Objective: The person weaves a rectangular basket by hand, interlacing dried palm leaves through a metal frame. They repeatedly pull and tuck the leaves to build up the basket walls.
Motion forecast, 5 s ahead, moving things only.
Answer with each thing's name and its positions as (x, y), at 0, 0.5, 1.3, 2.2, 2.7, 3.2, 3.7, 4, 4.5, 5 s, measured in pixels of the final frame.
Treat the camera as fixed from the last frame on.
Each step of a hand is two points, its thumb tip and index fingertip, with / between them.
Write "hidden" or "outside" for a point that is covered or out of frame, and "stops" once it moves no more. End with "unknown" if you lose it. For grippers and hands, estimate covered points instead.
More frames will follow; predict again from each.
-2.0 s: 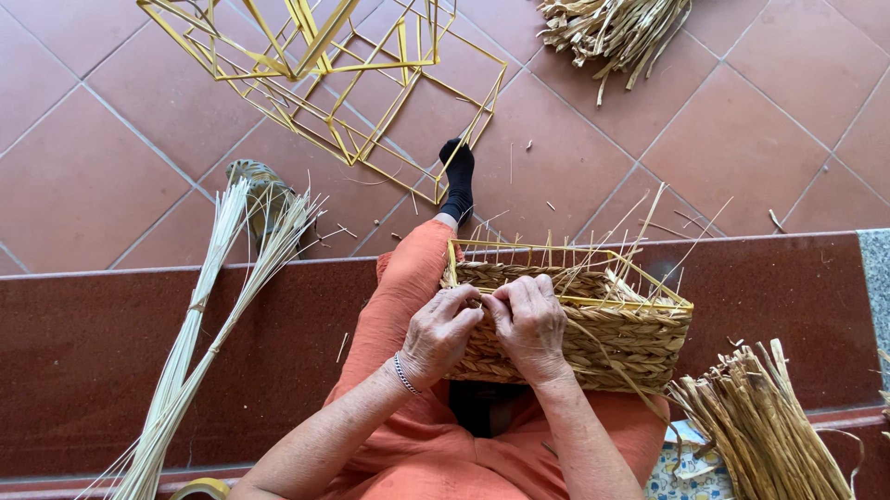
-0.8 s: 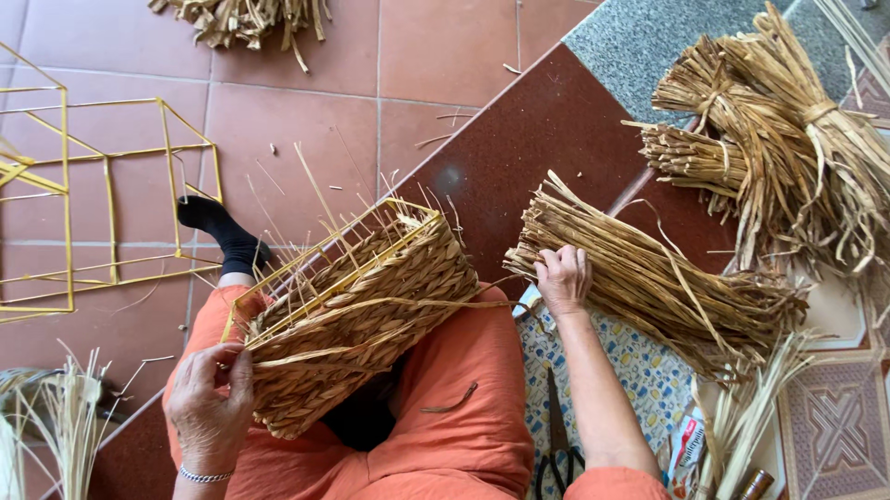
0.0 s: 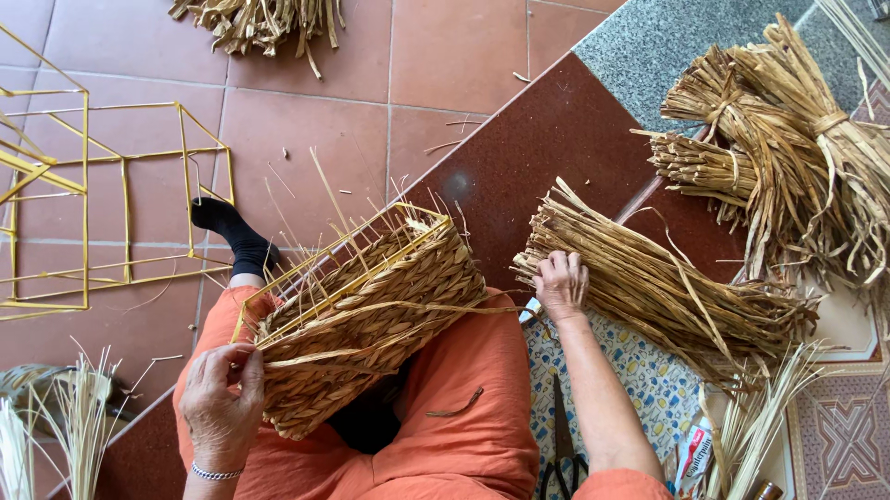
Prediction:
woven basket with yellow metal frame: (364, 318) (364, 321) (369, 301) (352, 281) (368, 278) (354, 284) (358, 281) (363, 282) (358, 283) (376, 281)
dried palm leaf strand: hidden (651, 322) (549, 297) (385, 280) (410, 275) (404, 276) (407, 272) (416, 283) (415, 278) (420, 297)
left hand: (255, 354)/(246, 351) (253, 356)/(244, 353) (266, 340)/(255, 336) (282, 318)/(274, 312) (296, 307)/(293, 304) (314, 327)/(299, 306) (304, 337)/(295, 315) (292, 311)/(283, 312) (291, 324)/(289, 317) (293, 309)/(294, 307)
right hand: (537, 273)/(540, 271) (548, 268)/(553, 276) (477, 262)/(483, 255) (287, 317)/(283, 311) (332, 321)/(326, 316) (297, 287)/(291, 279) (314, 290)/(323, 278) (325, 301)/(345, 292) (331, 289)/(344, 279) (359, 307)/(374, 306)

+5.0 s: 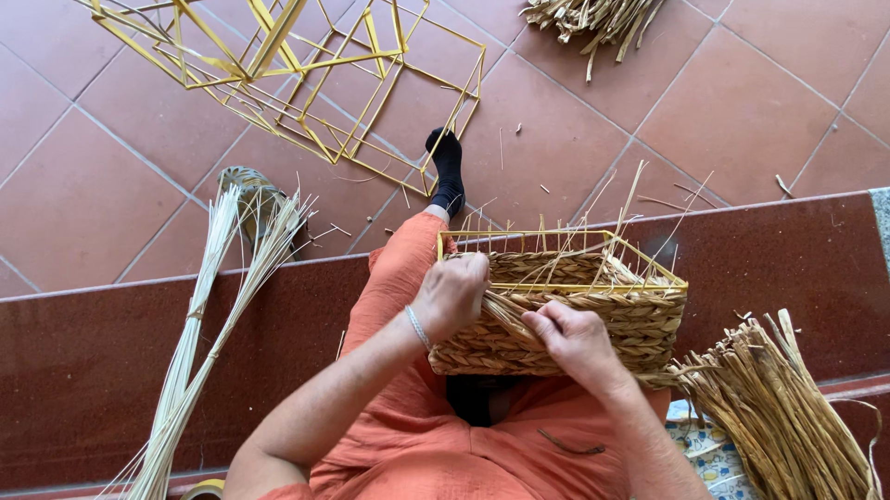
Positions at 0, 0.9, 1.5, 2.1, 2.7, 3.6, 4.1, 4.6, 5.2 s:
dried palm leaf strand: (591, 350) (589, 357) (629, 326) (620, 318) (609, 315) (620, 331) (608, 352) (622, 344) (613, 336)
left hand: (474, 280)/(477, 280) (498, 283)/(516, 277) (520, 314)/(511, 293) (493, 313)/(492, 309) (509, 281)/(510, 237) (516, 319)/(529, 292) (521, 312)/(539, 278) (507, 321)/(512, 312) (516, 285)/(517, 258)
right hand: (530, 318)/(540, 325) (534, 332)/(535, 314) (551, 295)/(552, 284) (521, 287)/(548, 292) (617, 317)/(628, 327) (545, 311)/(537, 294) (545, 293)/(555, 288) (532, 291)/(555, 301) (566, 321)/(596, 307)

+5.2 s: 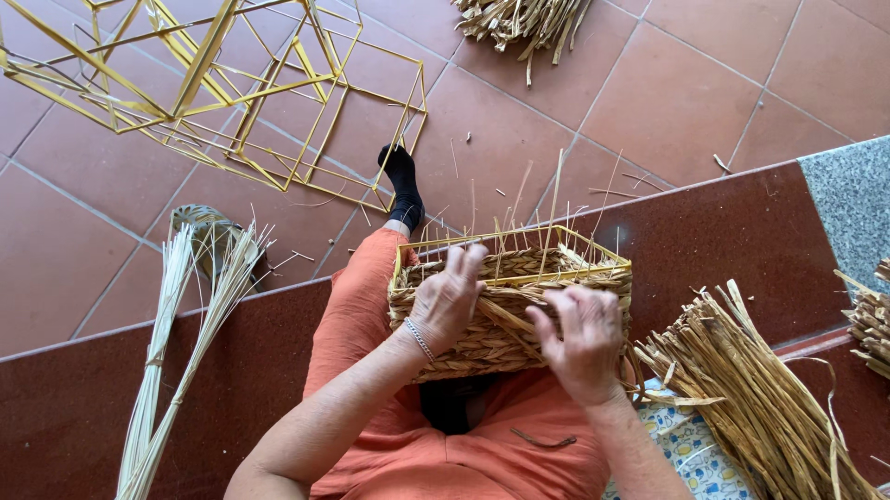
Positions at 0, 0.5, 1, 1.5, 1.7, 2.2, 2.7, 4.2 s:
dried palm leaf strand: (570, 322) (580, 318) (589, 288) (597, 305) (595, 317) (578, 331) (581, 326) (592, 329)
left hand: (476, 286)/(473, 259) (481, 298)/(498, 274) (503, 294)/(503, 280) (482, 317)/(491, 299) (485, 302)/(486, 294) (493, 285)/(489, 279) (489, 290)/(489, 287) (410, 182)/(415, 173)
right hand: (525, 314)/(551, 296) (539, 316)/(541, 306) (539, 285)/(543, 283) (509, 286)/(526, 283) (511, 297)/(529, 300) (567, 329)/(567, 332) (567, 361)/(580, 344) (502, 329)/(510, 321)

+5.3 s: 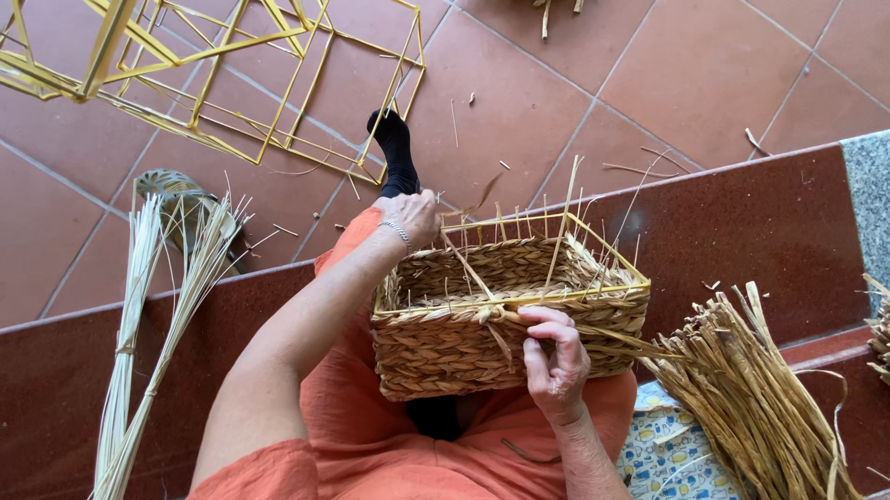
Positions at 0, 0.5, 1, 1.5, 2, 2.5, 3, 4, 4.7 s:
dried palm leaf strand: (605, 335) (603, 338) (604, 337) (605, 336) (603, 335) (602, 336) (603, 341) (618, 345) (626, 355)
left hand: (437, 213)/(426, 205) (462, 224)/(466, 209) (496, 306)/(507, 306) (493, 309)/(502, 307) (501, 287)/(500, 290) (521, 268)/(513, 250) (509, 296)/(490, 296) (521, 292)/(530, 271) (554, 244)/(543, 241)
right hand: (528, 336)/(535, 329) (504, 323)/(518, 319) (500, 323)/(507, 311) (484, 323)/(504, 309) (496, 326)/(516, 318) (501, 320)/(501, 311) (497, 320)/(499, 315) (521, 323)/(539, 301) (542, 304)/(543, 291)

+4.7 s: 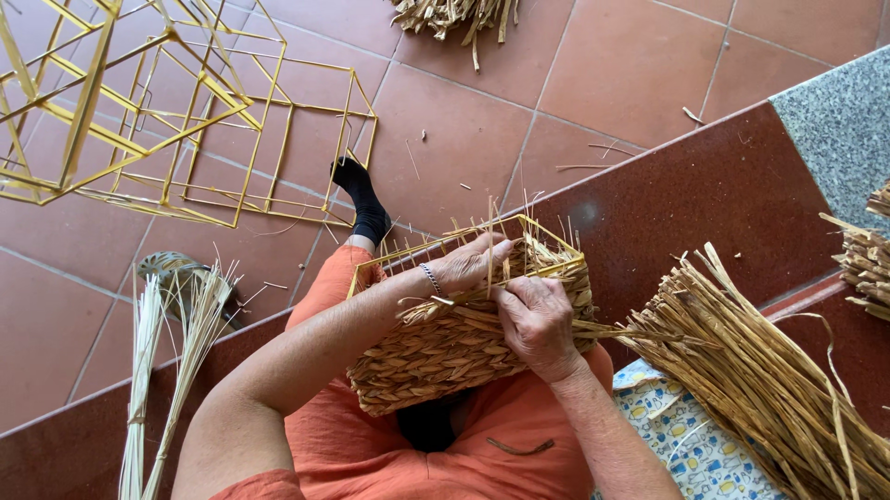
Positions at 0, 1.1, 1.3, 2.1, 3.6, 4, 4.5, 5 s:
woven basket with yellow metal frame: (470, 317) (452, 307) (444, 310) (459, 305) (443, 319) stops
dried palm leaf strand: hidden hidden hidden hidden (673, 374) (592, 343) (580, 331) (626, 256)
left hand: (511, 243)/(507, 245) (378, 243)/(375, 252) (381, 249)/(375, 251) (436, 267)/(424, 269) (440, 330)/(454, 309) (437, 333)/(448, 309) (455, 284)/(465, 261) (473, 297)/(471, 277)
right hand: (499, 297)/(495, 284) (482, 298)/(486, 288) (488, 311)/(503, 296) (559, 352)/(568, 354) (612, 298)/(608, 289) (463, 282)/(469, 278) (474, 306)/(484, 276) (506, 275)/(495, 258)

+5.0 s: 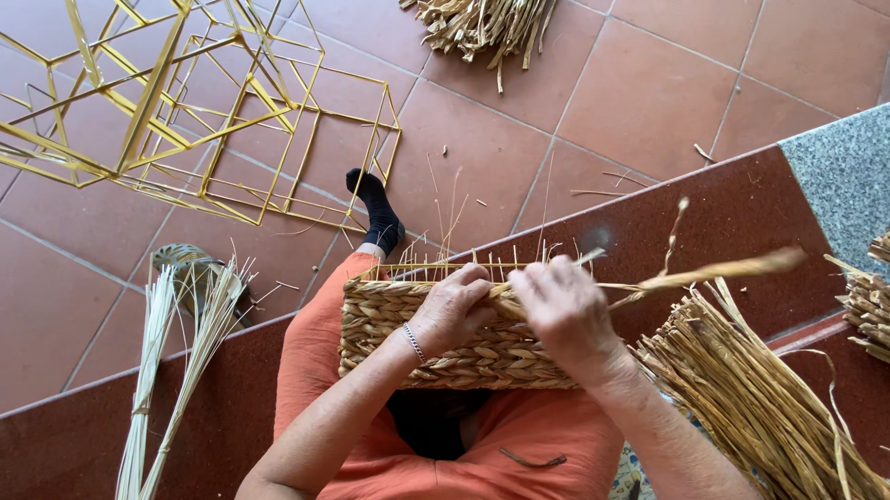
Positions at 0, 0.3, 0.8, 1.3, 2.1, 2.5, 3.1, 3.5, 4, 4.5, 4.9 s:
dried palm leaf strand: (647, 285) (580, 358) (558, 368) (574, 335) (607, 328) (609, 327) (592, 341) (614, 339) (635, 292) (616, 353) (631, 309)
left hand: (492, 314)/(491, 294) (491, 295)/(490, 282) (481, 306)/(482, 300) (488, 285)/(494, 266) (517, 297)/(515, 273) (499, 314)/(507, 302) (500, 276)/(499, 275) (500, 288)/(512, 273) (503, 305)/(528, 276) (533, 281)/(528, 276) (516, 302)/(510, 293)
right hand: (529, 294)/(520, 277) (541, 282)/(543, 275) (507, 298)/(521, 297) (518, 332)/(537, 308) (536, 290)/(539, 281) (527, 288)/(542, 290) (541, 301)/(551, 302) (546, 320)/(550, 306) (562, 287)/(559, 270) (563, 284)/(567, 292) (539, 300)/(564, 304)

